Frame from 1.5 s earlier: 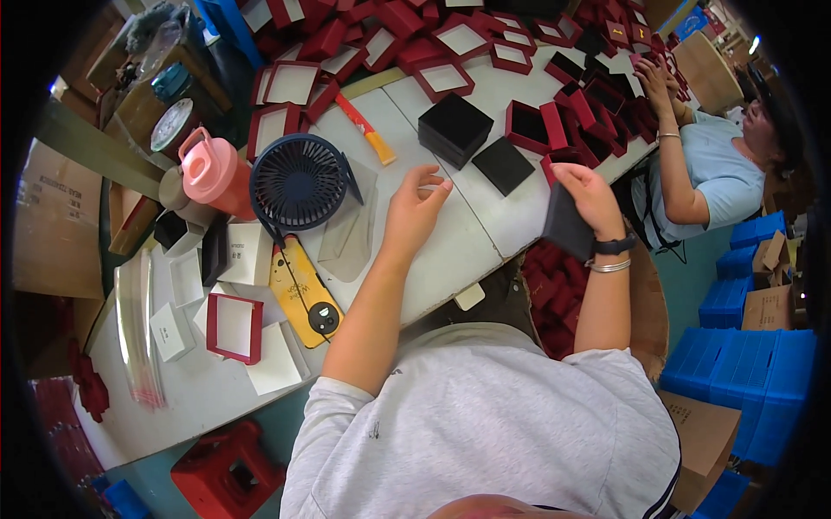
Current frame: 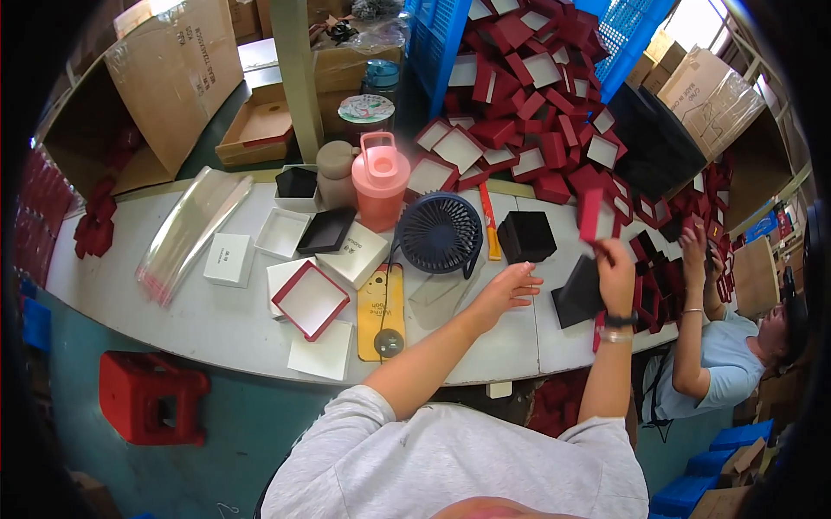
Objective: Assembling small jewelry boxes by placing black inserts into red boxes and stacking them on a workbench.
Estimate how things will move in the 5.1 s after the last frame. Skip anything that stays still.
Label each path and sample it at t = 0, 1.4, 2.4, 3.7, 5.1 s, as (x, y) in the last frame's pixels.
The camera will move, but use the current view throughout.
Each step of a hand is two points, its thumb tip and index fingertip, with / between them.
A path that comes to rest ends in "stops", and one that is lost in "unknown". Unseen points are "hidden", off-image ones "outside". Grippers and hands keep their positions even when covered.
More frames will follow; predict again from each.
red box: (595, 215) (545, 306) (532, 323) (620, 256) hidden
black square insert: (582, 287) (546, 305) (532, 322) hidden hidden
left hand: (526, 267)/(534, 270) (542, 328)/(538, 269) (511, 339)/(529, 271) (518, 278)/(512, 259) (530, 308)/(525, 302)
right hand: (600, 253)/(596, 243) (546, 320)/(557, 302) (542, 337)/(550, 319) (625, 281)/(601, 277) (567, 211)/(574, 185)

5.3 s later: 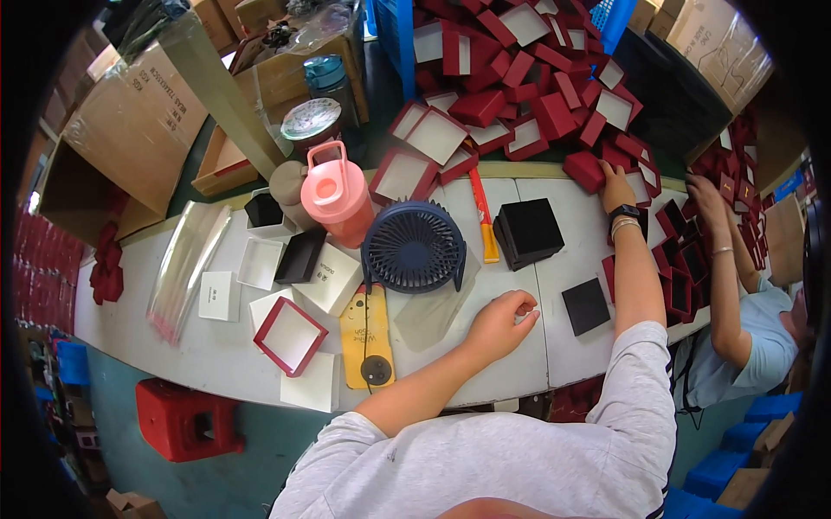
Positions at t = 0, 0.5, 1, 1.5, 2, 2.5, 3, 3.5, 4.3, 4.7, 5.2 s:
black square insert: (586, 306) (586, 306) (586, 306) (586, 306) (611, 296) (570, 327) (564, 328) (563, 327) (567, 320) (588, 316) (588, 316)
red box: (631, 186) (601, 249) (606, 313) (572, 327) (568, 338) (569, 334) (564, 333) (564, 331) (565, 326) (589, 319) (589, 319)
red box: (584, 171) (610, 225) (538, 311) (527, 326) (522, 312) (521, 317) hidden hidden hidden (526, 335) (533, 320)
black square insert: (531, 227) (531, 227) (531, 227) (531, 227) (531, 227) (531, 227) (531, 227) (531, 227) (531, 227) (531, 227) (542, 254)
left hand: (536, 315)/(530, 307) (550, 331)/(515, 255) (529, 344)/(549, 274) (499, 348)/(535, 275) (534, 360)/(550, 337) (543, 360)/(561, 301) (542, 366)/(553, 319) (541, 358)/(547, 320) (546, 356)/(547, 315) (524, 366)/(550, 295) (510, 349)/(526, 281)
right hand: (605, 185)/(599, 158) (609, 233)/(619, 217) (609, 330)/(607, 320) (603, 300)/(627, 288) (616, 312)/(624, 295) (569, 359)/(567, 333) (580, 341)/(585, 328) (581, 340)/(588, 331) (548, 368)/(554, 351) (549, 278)/(568, 229) (536, 285)/(544, 238)

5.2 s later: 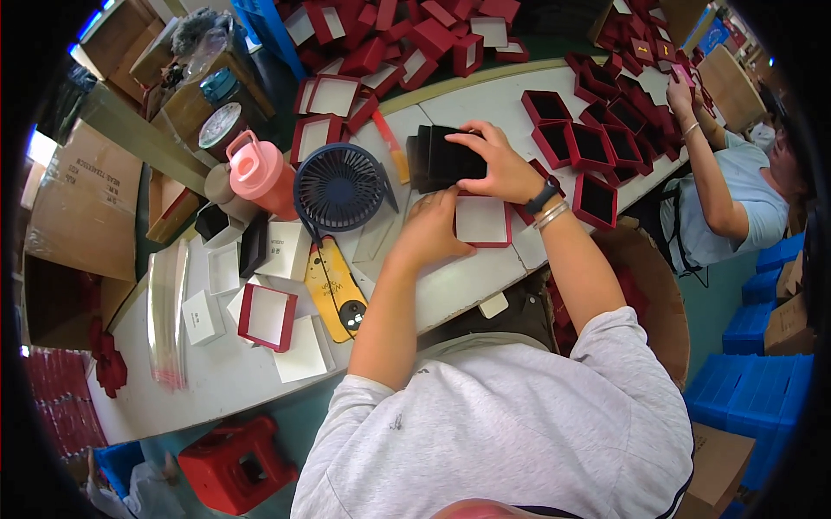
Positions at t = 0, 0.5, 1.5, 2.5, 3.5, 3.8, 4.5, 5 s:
red box: (482, 221) (474, 220) (475, 213) (552, 172) stops
black square insert: (456, 153) (475, 216) (476, 213) (554, 171) stops
red box: hidden hidden hidden hidden (517, 111) (463, 187) (432, 262) (386, 297)
red box: hidden hidden hidden hidden (525, 174) (454, 242) stops
red box: hidden hidden hidden hidden (543, 61) (503, 162) (436, 245) (436, 245)
red box: hidden hidden hidden hidden (563, 120) (509, 221) (507, 238) (503, 248)
left hand: (471, 254)/(457, 187) (468, 255)/(457, 181) (472, 255)/(454, 198) (491, 230)/(488, 212) (457, 187)/(463, 171) (452, 193)/(438, 172) (438, 281)/(430, 274) (413, 304)/(393, 287)
right hand: (464, 184)/(451, 138) (482, 244)/(471, 218) (494, 244)/(495, 222) (442, 65)/(458, 25) (548, 124)/(544, 94) (502, 188)/(502, 160) (501, 211)/(493, 173) (479, 205)/(477, 170)

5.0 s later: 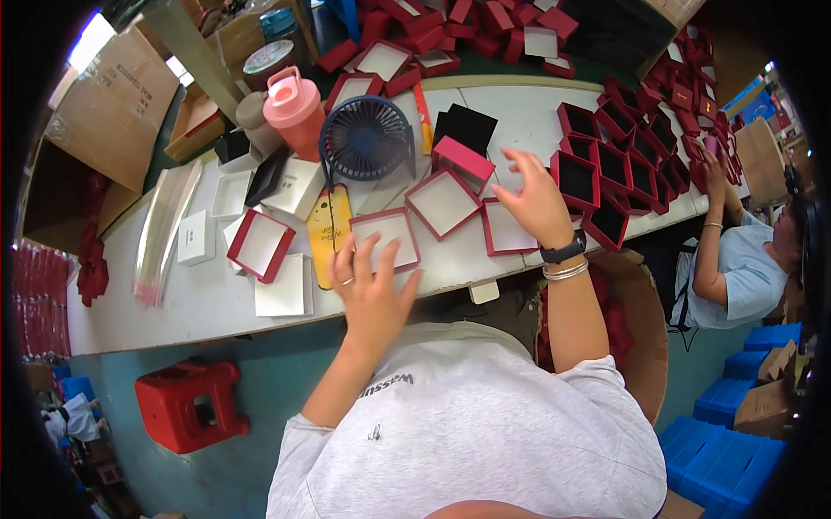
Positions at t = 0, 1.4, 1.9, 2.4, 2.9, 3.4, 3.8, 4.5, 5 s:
red box: (386, 240) (395, 231) (395, 231) (388, 241) (387, 241) (387, 242) (402, 229) (405, 224) (397, 222)
red box: (443, 204) (462, 257) stops
red box: (464, 161) (464, 161) (464, 161) (464, 161) (464, 161) (464, 161) (464, 161) (464, 161) (451, 190)
black square insert: (469, 130) (469, 130) (442, 137) (394, 223) (394, 228) (394, 232) (404, 227) (404, 223) (399, 220)
black square insert: hidden (464, 133) (455, 135) (401, 217) (403, 221) (409, 223) (459, 186) (449, 196) (450, 184)
black square insert: hidden (466, 130) (467, 133) (405, 212) (409, 216) (417, 217) (473, 178) (462, 185) (468, 220)
left hand: (407, 270)/(393, 246) (446, 247)/(442, 229) (414, 261)/(395, 226) (401, 265)/(361, 204) (410, 265)/(359, 196) (417, 264)/(378, 200) (403, 261)/(394, 228) (401, 261)/(399, 255) (443, 231)/(431, 204)
right hand: (495, 192)/(501, 158) (466, 164)/(486, 122) (457, 178)/(451, 95) (415, 253)/(387, 183) (422, 252)/(381, 195) (420, 256)/(394, 189) (476, 221)/(451, 152) (459, 228)/(438, 162) (484, 236)/(448, 197)

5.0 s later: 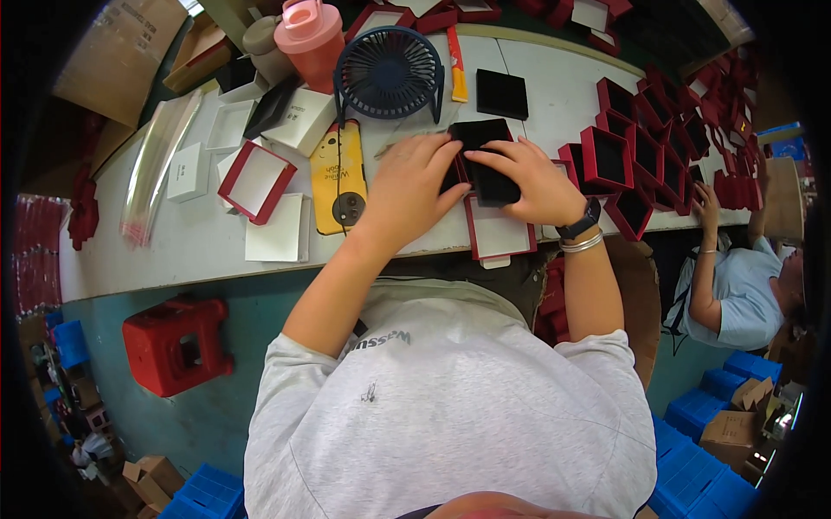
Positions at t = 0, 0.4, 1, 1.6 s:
red box: (480, 143) (496, 149) (489, 153) (486, 154)
black square insert: (480, 136) (494, 149) (488, 152) (486, 154)
black square insert: (492, 178) (568, 195) (499, 220) (486, 232)
left hand: (464, 185)/(455, 153) (480, 167)/(474, 141) (472, 172)/(486, 137) (474, 270)/(454, 193)
right hand: (506, 198)/(475, 150) (541, 227)/(573, 155) (486, 263)/(486, 195) (490, 277)/(460, 225)

